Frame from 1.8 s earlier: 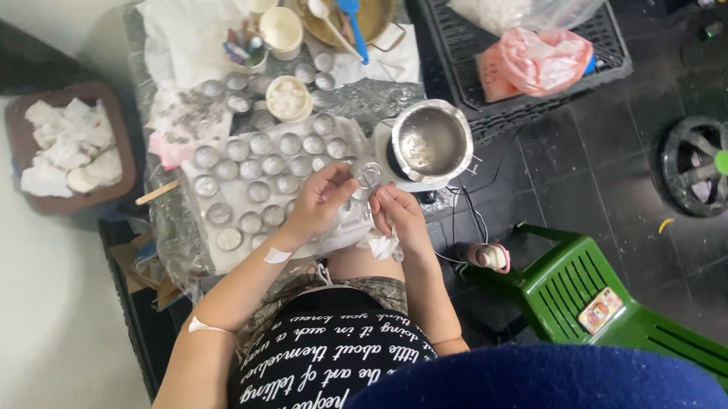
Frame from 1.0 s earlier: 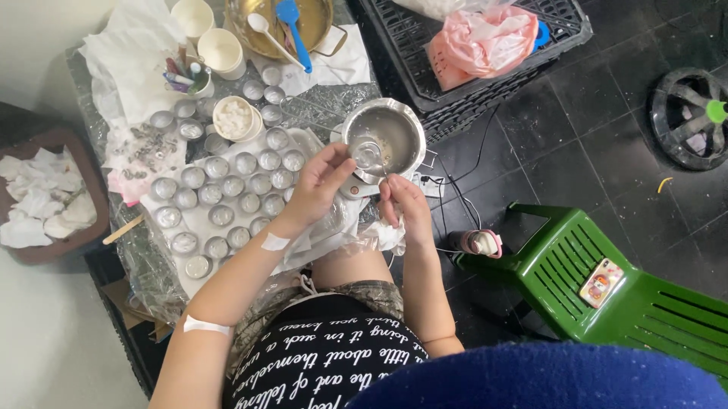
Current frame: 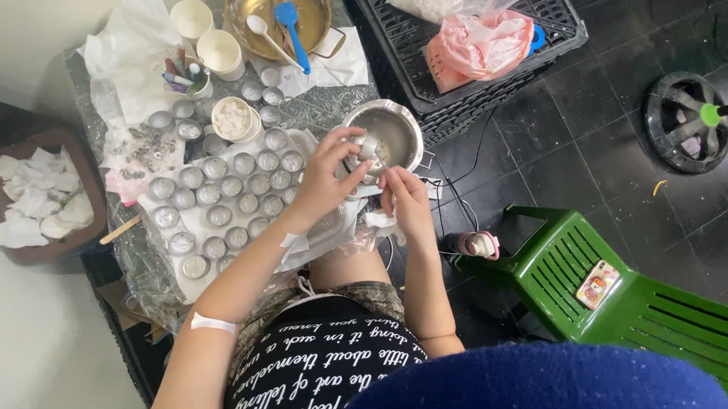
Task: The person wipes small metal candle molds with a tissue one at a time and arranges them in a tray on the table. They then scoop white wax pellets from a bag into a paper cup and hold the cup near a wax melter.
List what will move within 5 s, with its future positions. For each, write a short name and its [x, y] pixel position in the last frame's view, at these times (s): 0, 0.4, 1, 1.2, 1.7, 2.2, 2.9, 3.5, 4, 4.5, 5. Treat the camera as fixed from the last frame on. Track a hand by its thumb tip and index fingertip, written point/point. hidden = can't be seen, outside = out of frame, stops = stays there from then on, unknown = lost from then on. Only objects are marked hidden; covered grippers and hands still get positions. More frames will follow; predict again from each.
small metal candle mold: [365, 148] [373, 153] [375, 152] [383, 161] [377, 153] [377, 146] [386, 140] [384, 137] [376, 174] [372, 175] [391, 166]
white tissue: [381, 223] [387, 219] [384, 209] [382, 201] [398, 194] [420, 193] [423, 199] [436, 205] [392, 198] [373, 209] [388, 206]
thin metal wire tool: [381, 168] [388, 174] [389, 167] [393, 163] [403, 155] [415, 170] [418, 172] [435, 177] [434, 172] [434, 166] [433, 160]
left hand: [369, 165]/[358, 156] [377, 171]/[366, 136] [375, 168]/[373, 137] [380, 180]/[383, 146] [377, 167]/[375, 140] [383, 160]/[375, 135] [391, 156]/[381, 125] [390, 154]/[378, 121] [375, 191]/[363, 152] [352, 186]/[336, 145] [366, 172]/[362, 169]
right hand: [392, 171]/[383, 186] [399, 176]/[389, 185] [398, 171]/[388, 180] [394, 162]/[387, 169] [410, 164]/[410, 158] [424, 177]/[423, 169] [427, 177]/[427, 171] [445, 182]/[447, 176] [413, 171]/[420, 183] [372, 189]/[402, 187] [400, 174]/[413, 183]

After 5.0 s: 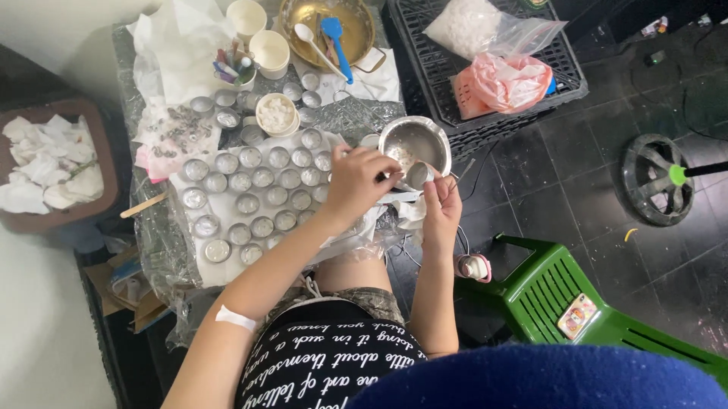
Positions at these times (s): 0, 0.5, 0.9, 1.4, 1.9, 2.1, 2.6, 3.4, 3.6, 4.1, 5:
small metal candle mold: [420, 175] [360, 183] [324, 195] [312, 201] [220, 217] stops
small metal candle mold: [195, 169] [195, 169] [195, 169] [195, 169] [195, 169] [195, 169] [195, 169] [195, 169] [192, 175] [227, 200] [273, 216]
white tissue: [412, 211] [372, 212] [360, 198] [326, 190] [326, 229] [336, 227] [338, 226] [338, 227] [336, 228] [315, 210] [274, 205]
thin metal wire tool: [461, 175] [426, 171] [397, 167] [376, 187] [364, 195] [374, 193] [374, 190] [372, 191] [371, 190] [371, 178] [329, 234]
left hand: [399, 176]/[395, 173] [349, 187]/[354, 168] [319, 192]/[327, 180] [315, 217]/[317, 195] [228, 219]/[228, 210] [217, 211]/[215, 202] [208, 209]/[209, 196] [201, 195]/[200, 182] [191, 187]/[189, 185] [196, 203]/[224, 187] [265, 217]/[272, 211]
right hand: [428, 183]/[438, 193] [375, 191]/[395, 198] [382, 176]/[389, 192] [339, 199]/[350, 203] [338, 204]/[348, 213] [350, 202]/[361, 213] [352, 204]/[361, 215] [350, 205]/[362, 216] [350, 205]/[361, 216] [331, 204]/[349, 200] [290, 221]/[313, 233]

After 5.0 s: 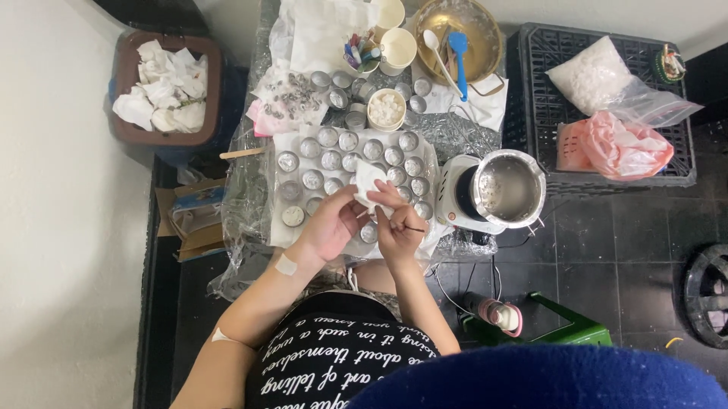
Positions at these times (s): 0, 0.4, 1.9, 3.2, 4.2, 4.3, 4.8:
small metal candle mold: [362, 193] [369, 177] [288, 142] stops
small metal candle mold: [288, 161] [288, 161] [286, 168] [367, 202] [286, 166] stops
small metal candle mold: [290, 191] [290, 191] [290, 191] [290, 191] [290, 191] [289, 190] [325, 203]
white tissue: [370, 184] [381, 198] [403, 195] [384, 188] [403, 197] [403, 197] [375, 192]
thin metal wire tool: [412, 228] [421, 204] [468, 202] hidden [455, 196] [455, 196] [427, 209]
left hand: [354, 192]/[362, 188] [369, 197]/[362, 191] [281, 165]/[282, 150] [355, 196]/[363, 188] [283, 166]/[273, 155] [290, 189]/[278, 177] [330, 205]/[329, 187]
right hand: [378, 204]/[397, 222] [389, 197]/[404, 214] [428, 200]/[444, 215] [386, 201]/[401, 216] [417, 200]/[437, 219] [417, 200]/[437, 218] [389, 206]/[402, 219]

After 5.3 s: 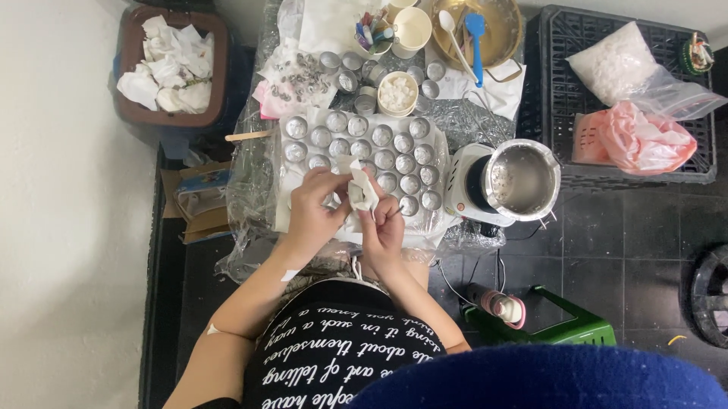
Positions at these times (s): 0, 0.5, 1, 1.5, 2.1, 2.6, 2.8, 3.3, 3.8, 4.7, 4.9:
small metal candle mold: [350, 191] [356, 193] [294, 182] [295, 178] [300, 173] stops
small metal candle mold: [298, 202] [298, 202] [298, 202] [298, 202] [299, 202] [341, 206] [355, 203] [356, 200] [345, 197] [313, 193] [315, 189]
white tissue: [362, 189] [372, 186] [379, 192] [402, 188] [402, 189] [394, 187] [373, 196] [370, 194] [372, 198] [446, 97] [446, 97]
thin metal wire tool: [397, 212] [416, 204] [433, 196] [449, 189] [448, 190] [445, 197] [407, 210] hidden hidden [492, 98] [492, 98]
left hand: [352, 196]/[354, 177] [349, 197]/[353, 182] [295, 180]/[294, 164] [291, 176]/[284, 171] [301, 219]/[298, 192] [338, 228]/[340, 191] [353, 224]/[352, 187] [358, 217]/[351, 182] [353, 213]/[340, 184] [320, 212]/[308, 185] [321, 209]/[310, 181]
right hand: [363, 207]/[378, 216] [371, 200]/[388, 214] [379, 196]/[403, 215] [404, 188]/[428, 209] [404, 189]/[428, 208] [408, 195]/[425, 211] [370, 216]/[390, 221] [371, 204]/[372, 190] [373, 204]/[379, 206] [448, 87]/[464, 72] [460, 61]/[487, 59]

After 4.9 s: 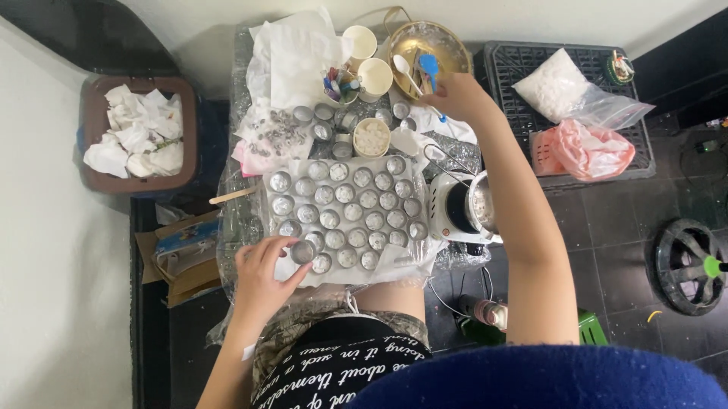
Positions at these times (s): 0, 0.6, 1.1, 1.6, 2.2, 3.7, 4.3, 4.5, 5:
small metal candle mold: [303, 251] [288, 260] [284, 264] [287, 269] [282, 258] stops
left hand: [311, 266]/[296, 242] [298, 271]/[287, 247] [296, 273]/[283, 248] [296, 278]/[286, 254] [296, 269]/[279, 238] [278, 246]/[275, 236] [305, 251]/[300, 247] [305, 253]/[300, 250] [281, 242]/[285, 231]
right hand: [421, 104]/[445, 99] [452, 158]/[465, 143] [431, 181]/[428, 183] [417, 75]/[420, 80] [340, 122]/[334, 113] [301, 196]/[301, 191] [311, 234]/[309, 221] stops

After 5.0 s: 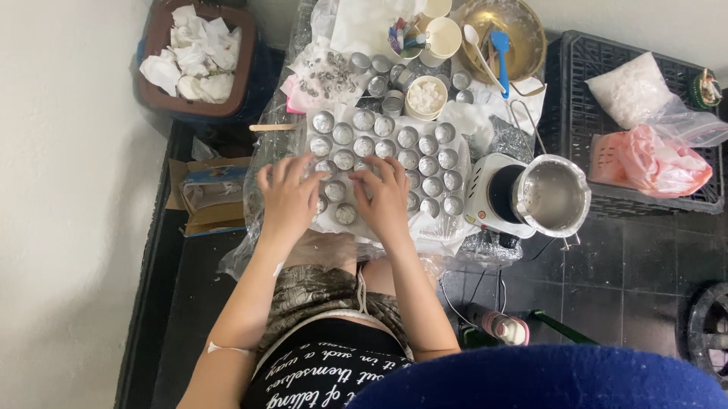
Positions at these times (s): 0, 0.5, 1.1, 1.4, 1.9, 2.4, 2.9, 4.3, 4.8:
left hand: [318, 187]/[324, 178] [324, 181]/[326, 169] [329, 169]/[330, 156] [323, 141]/[327, 122] [321, 146]/[325, 130] [327, 139]/[333, 127] [332, 141]/[333, 135] [361, 227]/[354, 169] [363, 221]/[361, 179]
right hand: [355, 186]/[353, 176] [347, 177]/[346, 173] [349, 180]/[345, 172] [349, 161]/[341, 149] [341, 137]/[339, 131] [344, 136]/[354, 110] [347, 138]/[355, 118] [391, 149]/[387, 131] [391, 224]/[388, 208]

